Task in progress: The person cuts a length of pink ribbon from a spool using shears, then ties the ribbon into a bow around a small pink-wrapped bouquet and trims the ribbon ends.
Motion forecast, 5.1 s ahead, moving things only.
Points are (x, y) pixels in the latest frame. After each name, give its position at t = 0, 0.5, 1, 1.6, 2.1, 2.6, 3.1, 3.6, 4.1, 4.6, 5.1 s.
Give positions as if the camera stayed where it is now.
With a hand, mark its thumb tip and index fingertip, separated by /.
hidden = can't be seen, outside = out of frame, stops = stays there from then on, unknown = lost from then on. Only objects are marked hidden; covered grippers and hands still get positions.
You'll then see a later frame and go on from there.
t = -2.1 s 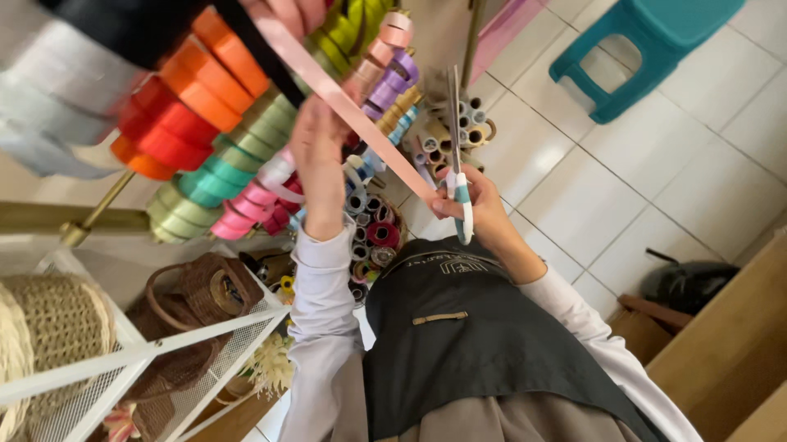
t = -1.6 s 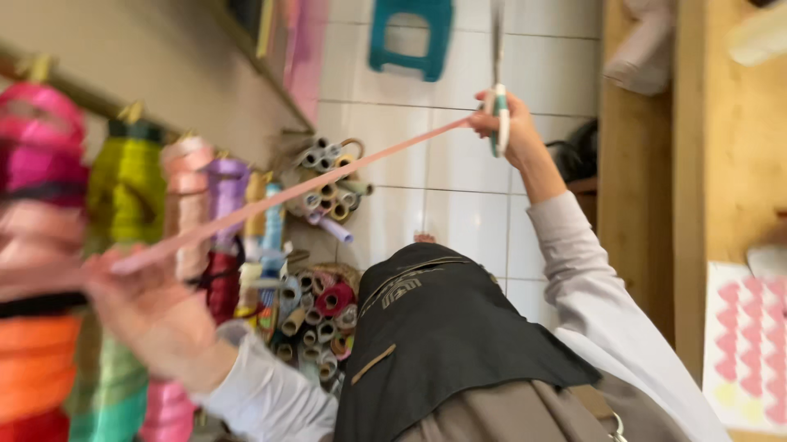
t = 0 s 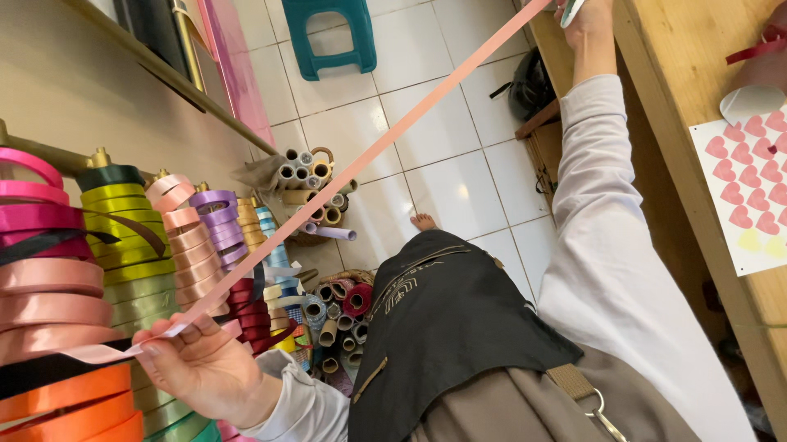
teal and white scissors: hidden (567, 13) (547, 20) (326, 120) (285, 301) (279, 278) (295, 274) (313, 322) (439, 116) (784, 148) (764, 172)
length of pink ribbon: (363, 162) (382, 170) (439, 237) (282, 317) (256, 360) (254, 331) (286, 343) (286, 358) (322, 326) hidden hidden
left hand: (149, 349)/(140, 337) (189, 359)/(176, 348) (340, 441)/(332, 427) (238, 365)/(241, 360) (265, 362)/(271, 373) (268, 336)/(267, 346) (269, 346)/(270, 372) (295, 358)/(285, 352) (267, 354)/(266, 362) unknown

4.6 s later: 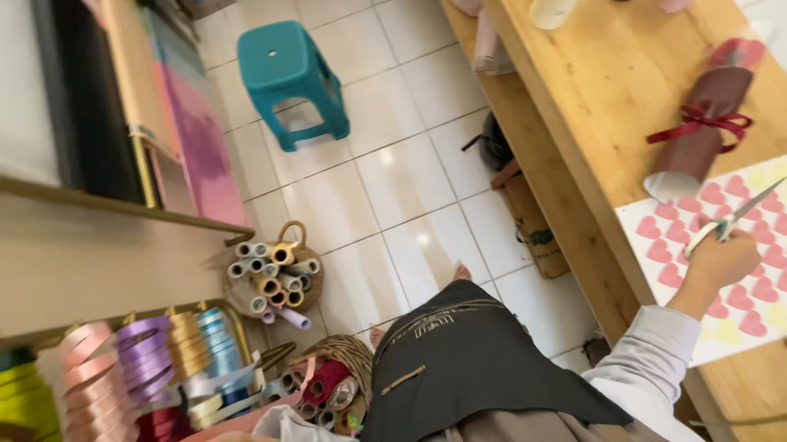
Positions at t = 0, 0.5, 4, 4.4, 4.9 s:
teal and white scissors: (730, 221) (725, 237) (713, 257) stops
length of pink ribbon: hidden hidden (564, 20) outside outside
right hand: (714, 213)/(716, 230) (715, 241)/(734, 251) (786, 51)/(778, 49) (570, 17)/(568, 11) outside

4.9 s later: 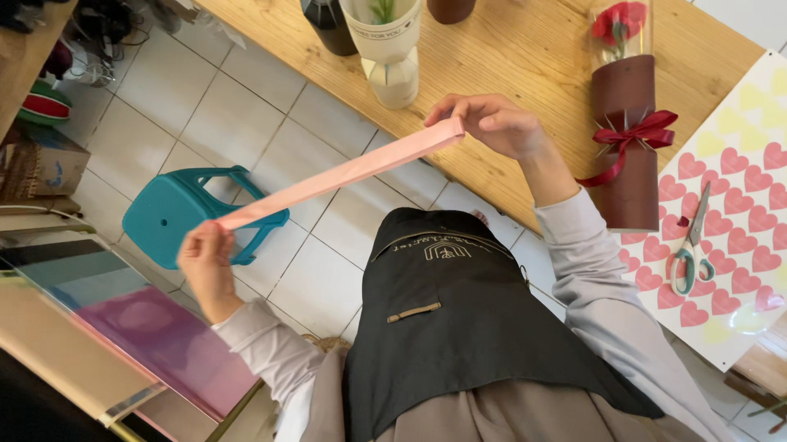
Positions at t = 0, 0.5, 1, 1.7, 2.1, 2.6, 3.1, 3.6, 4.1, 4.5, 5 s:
length of pink ribbon: (344, 173) (364, 169) (502, 102) outside outside (523, 121) (503, 181) (505, 188) (495, 198) (488, 195) (484, 189)
pink-wrapped carnation bouquet: hidden outside outside outside outside (528, 92) (505, 156) (508, 163) (502, 169) (497, 162) (498, 154)
left hand: (212, 222)/(213, 226) (328, 192)/(303, 167) (491, 95)/(496, 100) outside outside (509, 111)/(506, 114) (491, 170)/(486, 170) (496, 185)/(496, 175) (490, 179)/(492, 175) (484, 183)/(488, 179) (486, 179)/(486, 168)
right hand: (485, 129)/(458, 133) (395, 160)/(390, 170) (510, 94)/(506, 95) outside outside (536, 120)/(546, 118) (514, 182)/(517, 179) (513, 193)/(510, 189) (503, 198)/(502, 195) (499, 189)/(502, 177) (494, 170)/(499, 167)

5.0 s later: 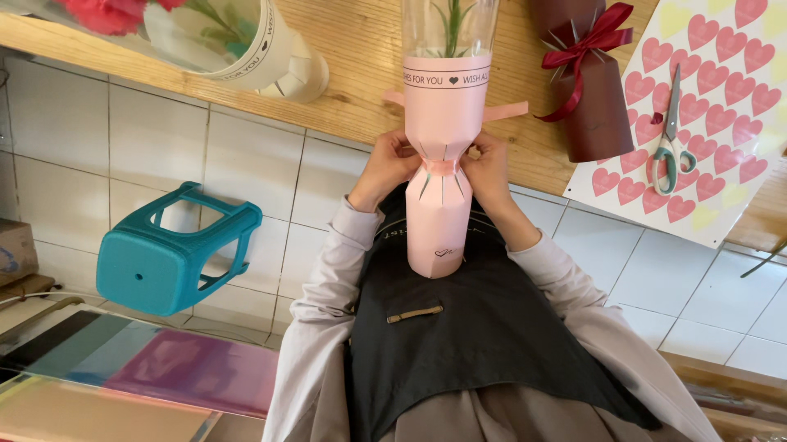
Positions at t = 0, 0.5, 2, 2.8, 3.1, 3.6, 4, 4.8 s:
length of pink ribbon: (440, 167) (435, 169) (453, 122) (465, 94) (481, 66) (534, 77) (514, 77) (491, 80)
pink-wrapped carnation bouquet: (444, 110) (439, 113) (456, 73) (463, 46) (480, 15) (489, 24) (486, 25) (479, 23)
left hand: (439, 154)/(435, 140) (428, 156)/(421, 142) (440, 116)/(420, 129) (383, 157)/(372, 161) (439, 136)/(418, 130) (497, 83)/(513, 84) (498, 96)/(501, 81) (504, 91)/(497, 78)
right hand: (444, 145)/(448, 140) (442, 152)/(438, 133) (477, 116)/(482, 114) (574, 137)/(575, 114) (618, 118)/(593, 120) (558, 104)/(563, 89) (516, 81)/(530, 68) (511, 82)/(512, 86)

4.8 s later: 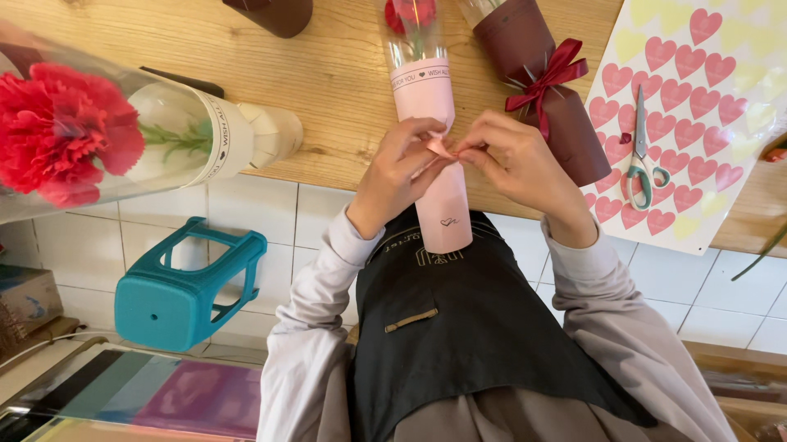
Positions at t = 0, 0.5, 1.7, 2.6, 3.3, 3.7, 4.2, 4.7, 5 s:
length of pink ribbon: (443, 147) (434, 146) (426, 151) (438, 169) (430, 156) (433, 152) (425, 153) (420, 159) (418, 152)
pink-wrapped carnation bouquet: (424, 98) (427, 101) (419, 110) (437, 124) (429, 115) (425, 112) (420, 110) stops
left hand: (457, 155)/(448, 146) (314, 177)/(320, 170) (415, 161)/(407, 148) (425, 179)/(429, 174) (411, 164)/(408, 162) (439, 156)/(440, 159) (407, 151)/(415, 152) (396, 160)/(402, 163) (388, 165)/(393, 183)
right hand: (461, 148)/(463, 151) (588, 127)/(581, 116) (440, 150)/(442, 138) (456, 171)/(454, 168) (440, 159)/(446, 152) (439, 159)/(442, 155) (443, 148)/(448, 153) (443, 147)/(450, 161) (455, 155)/(461, 168)

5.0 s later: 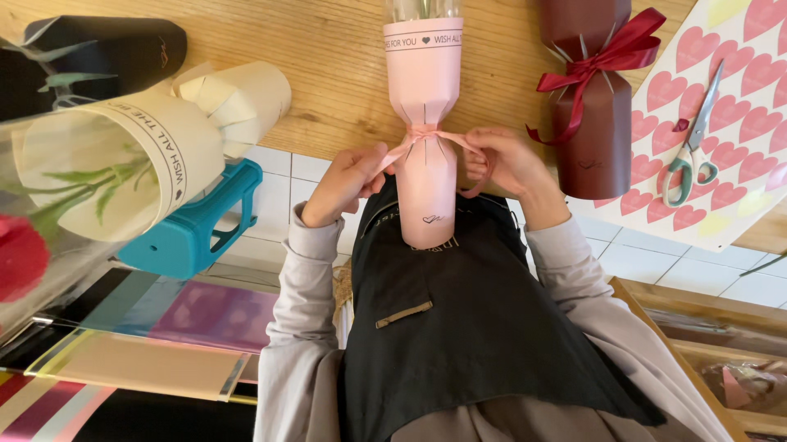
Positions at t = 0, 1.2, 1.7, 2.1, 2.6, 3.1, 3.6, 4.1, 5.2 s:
length of pink ribbon: (424, 131) (399, 142) (412, 134) (422, 129) (422, 128) (421, 123) (416, 126) (419, 127) (425, 124)
pink-wrapped carnation bouquet: (424, 76) (393, 90) (404, 84) (411, 80) (411, 78) (412, 72) (411, 74) (417, 72) (419, 66)
left hand: (387, 149)/(392, 169) (391, 148)/(387, 141) (407, 140)/(406, 132) (414, 133)/(407, 125) (421, 134)/(416, 126) (422, 129)/(408, 120) (420, 141)/(416, 121) (421, 133)/(412, 117) (415, 132)/(426, 126)
right hand: (468, 136)/(473, 151) (410, 144)/(408, 134) (420, 140)/(417, 131) (434, 139)/(433, 128) (434, 134)/(433, 125) (432, 132)/(430, 125) (424, 134)/(417, 128) (434, 132)/(442, 116) (442, 132)/(432, 107)

